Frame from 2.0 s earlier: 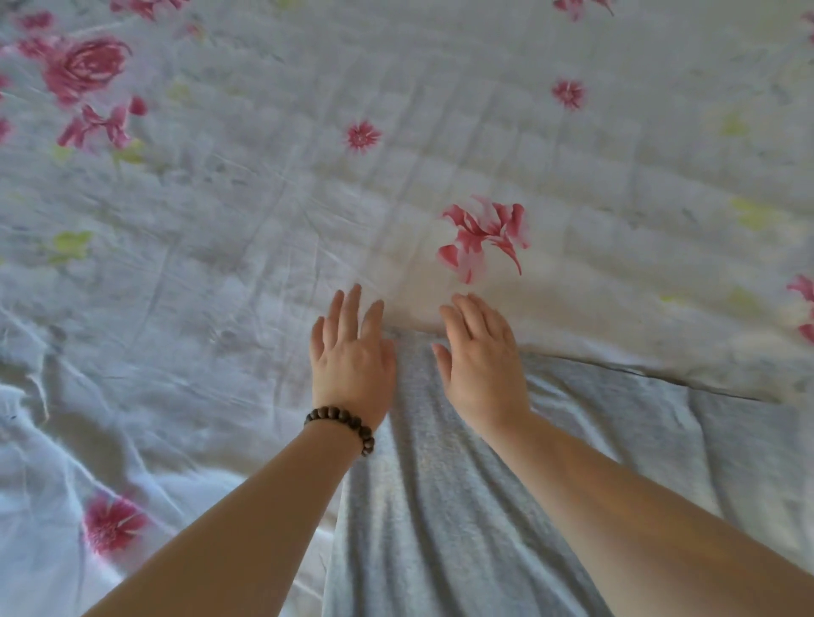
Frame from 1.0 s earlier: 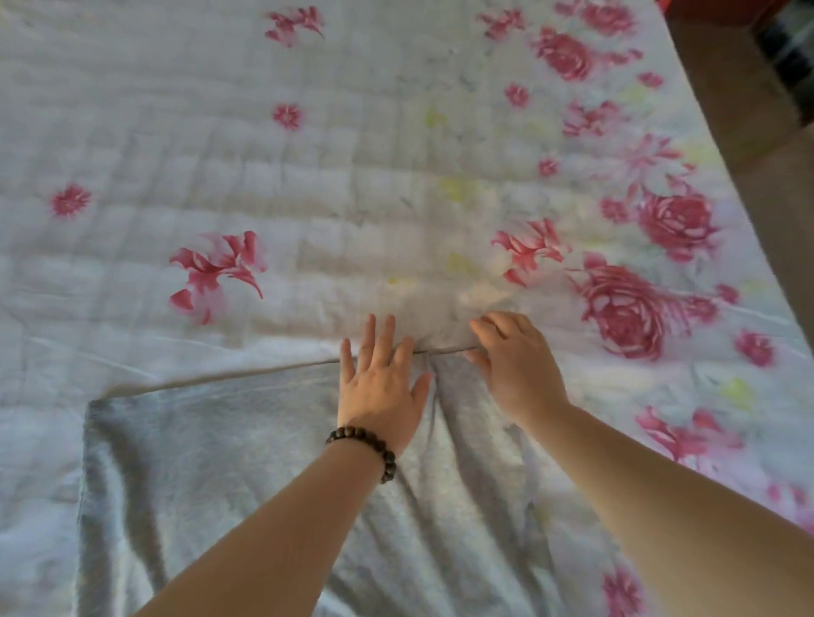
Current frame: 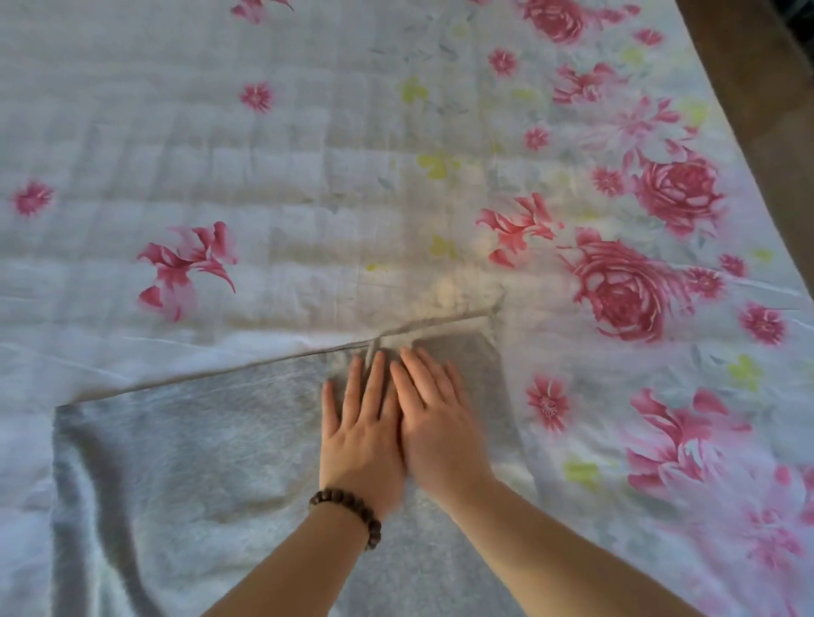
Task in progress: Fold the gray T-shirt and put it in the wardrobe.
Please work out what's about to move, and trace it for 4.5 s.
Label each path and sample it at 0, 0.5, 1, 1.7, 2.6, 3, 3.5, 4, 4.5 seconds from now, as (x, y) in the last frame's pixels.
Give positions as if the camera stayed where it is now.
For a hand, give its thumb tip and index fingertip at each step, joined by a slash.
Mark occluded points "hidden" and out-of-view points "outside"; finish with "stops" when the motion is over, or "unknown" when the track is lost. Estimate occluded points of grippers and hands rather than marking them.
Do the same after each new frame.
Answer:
gray T-shirt: (286, 522) (286, 522) (286, 522) (286, 522) outside outside outside outside outside
left hand: (406, 423)/(392, 366) (295, 469)/(263, 414) outside/(159, 588) outside outside outside outside outside outside
right hand: (403, 403)/(402, 365) (427, 435)/(448, 390) (410, 579)/(439, 511) outside outside outside outside outside outside

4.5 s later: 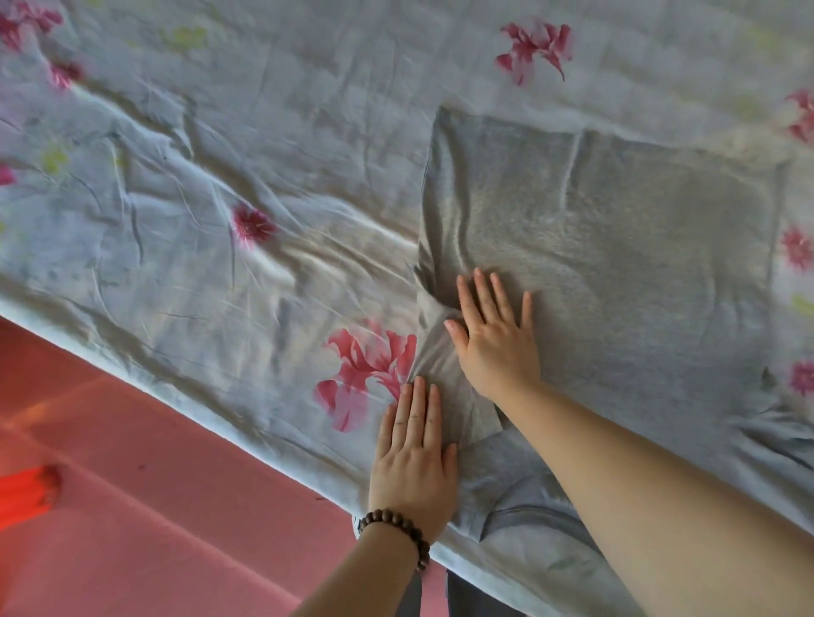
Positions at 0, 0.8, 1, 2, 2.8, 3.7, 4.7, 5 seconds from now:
gray T-shirt: (598, 337) (647, 359) (662, 360) (670, 357) (631, 346) (630, 343) (594, 317) (612, 323)
left hand: (446, 443)/(427, 390) (753, 485)/(693, 400) outside/(775, 455) (771, 473)/(802, 484) (703, 467)/(687, 455) (745, 545)/(669, 472) (727, 491)/(716, 503) (712, 503)/(728, 512)
right hand: (449, 321)/(463, 280) (788, 478)/(797, 442) outside (813, 440)/(784, 422) (742, 412)/(736, 415) (733, 468)/(718, 401) (738, 207)/(744, 208) (767, 199)/(754, 191)

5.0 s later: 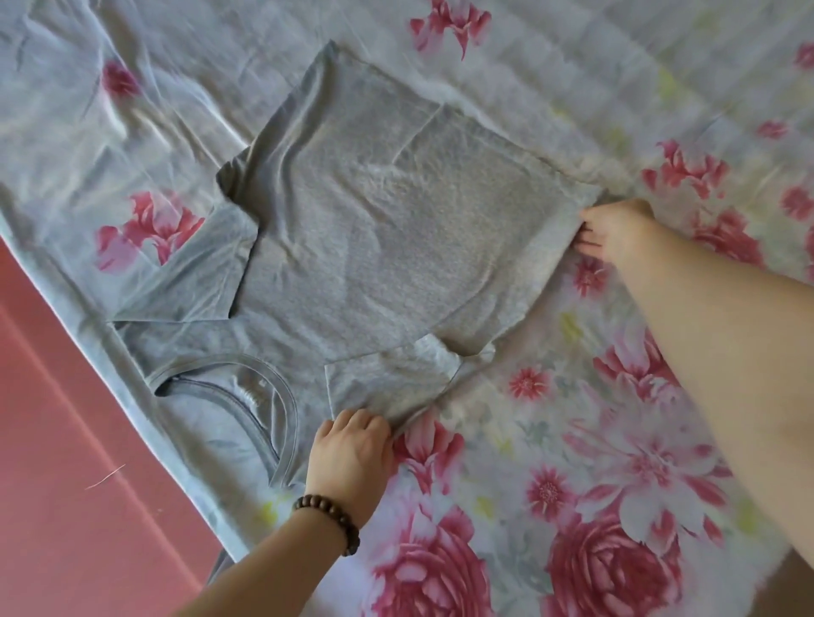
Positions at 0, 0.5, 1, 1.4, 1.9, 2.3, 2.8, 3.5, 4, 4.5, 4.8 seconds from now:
gray T-shirt: (369, 267) (350, 256) (329, 258) (325, 264) (329, 267) (331, 241) (334, 250) (323, 252) stops
left hand: (384, 450)/(382, 457) (337, 411)/(340, 408) (190, 302)/(191, 303) (134, 266)/(138, 266) (146, 254)/(151, 258) (172, 262)/(173, 255) (172, 270)/(172, 274) (141, 252)/(151, 250) (209, 271)/(227, 239) (302, 138)/(325, 113) (346, 101)/(360, 70)
right hand: (575, 218)/(576, 212) (543, 130)/(547, 123) (393, 35)/(401, 31) (310, 28)/(335, 33) (297, 53)/(286, 53) (208, 236)/(242, 214) (247, 297)/(304, 284) (259, 329)/(274, 324) (278, 299)/(332, 293) (322, 155)/(343, 139) (352, 114)/(374, 93)

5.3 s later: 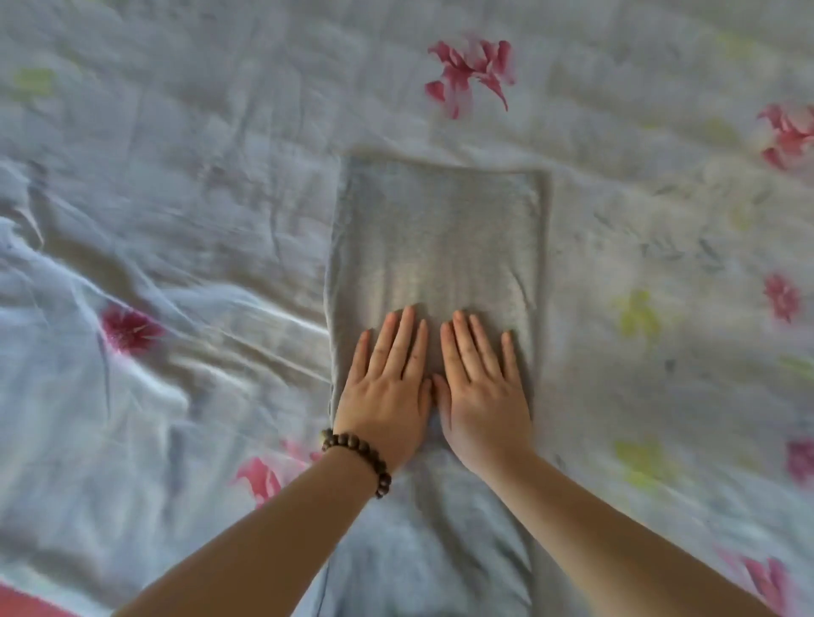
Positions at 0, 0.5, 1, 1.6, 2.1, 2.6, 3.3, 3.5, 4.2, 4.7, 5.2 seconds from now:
gray T-shirt: (432, 388) (432, 388) (432, 381) (433, 385) (435, 335) (431, 359) (427, 354) (427, 354) (427, 359) (424, 403) (432, 334)
left hand: (426, 375)/(417, 326) (352, 595)/(378, 527) (322, 597)/(378, 566) (346, 535)/(379, 541) (374, 412)/(381, 405) (350, 480)/(358, 444) (394, 448)/(395, 384) (381, 453)/(384, 384) (322, 452)/(356, 430) (302, 468)/(335, 470) (346, 275)/(357, 306)
right hand: (439, 371)/(449, 328) (463, 612)/(460, 548) outside/(479, 594) (542, 545)/(519, 536) (516, 428)/(501, 420) (505, 486)/(494, 486) (440, 435)/(461, 381) (461, 445)/(484, 389) (525, 470)/(498, 443) (562, 499)/(536, 502) (534, 314)/(526, 332)

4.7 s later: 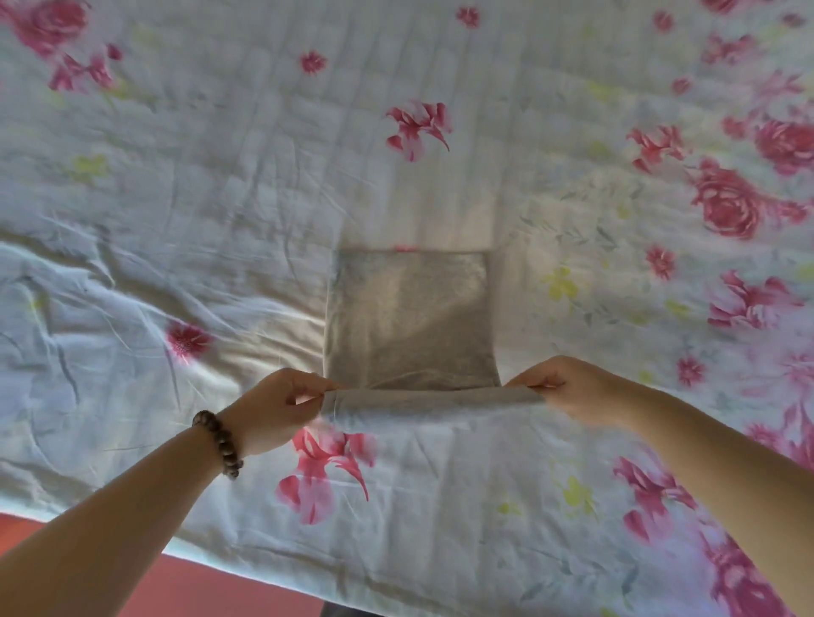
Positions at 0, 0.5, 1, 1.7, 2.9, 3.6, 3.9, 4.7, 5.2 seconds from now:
gray T-shirt: (413, 350) (415, 312) stops
left hand: (337, 399)/(359, 397) (348, 275)/(358, 297) (355, 310)/(359, 298) (351, 359)/(334, 360) (336, 321)/(335, 311) (378, 284)/(360, 250) (409, 314)/(403, 283) (293, 252)/(320, 275) (351, 291)/(343, 295)
right hand: (513, 398)/(495, 400) (482, 285)/(479, 299) (476, 301)/(474, 299) (483, 354)/(486, 350) (495, 315)/(498, 318) (443, 283)/(462, 253) (411, 314)/(413, 281) (495, 274)/(490, 283) (476, 298)/(477, 291)

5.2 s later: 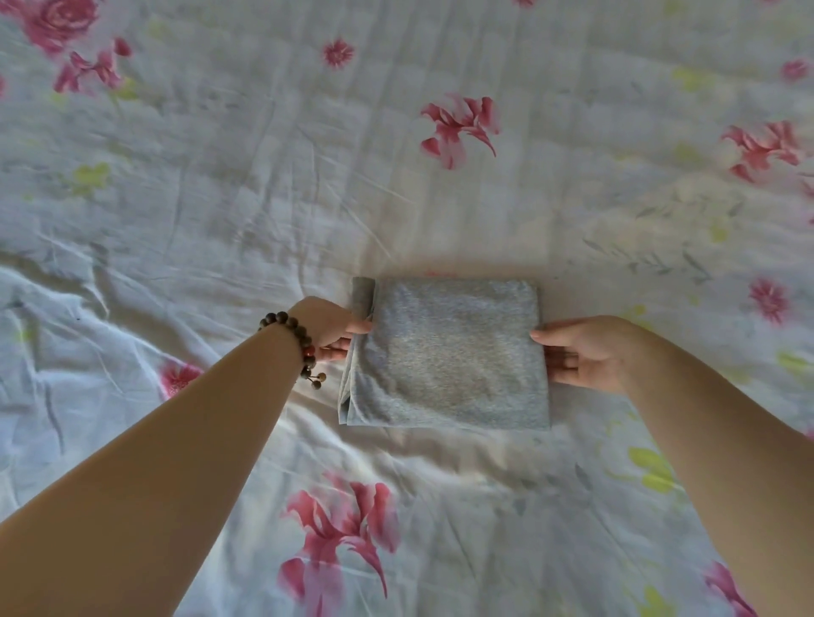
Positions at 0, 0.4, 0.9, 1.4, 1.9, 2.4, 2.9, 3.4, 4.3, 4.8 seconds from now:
gray T-shirt: (445, 354) (453, 350) (536, 494) outside outside hidden hidden hidden outside outside
left hand: (373, 331)/(365, 334) (368, 321)/(364, 316) (354, 444)/(363, 429) outside unknown
right hand: (527, 345)/(529, 337) (546, 339)/(552, 333) outside outside unknown

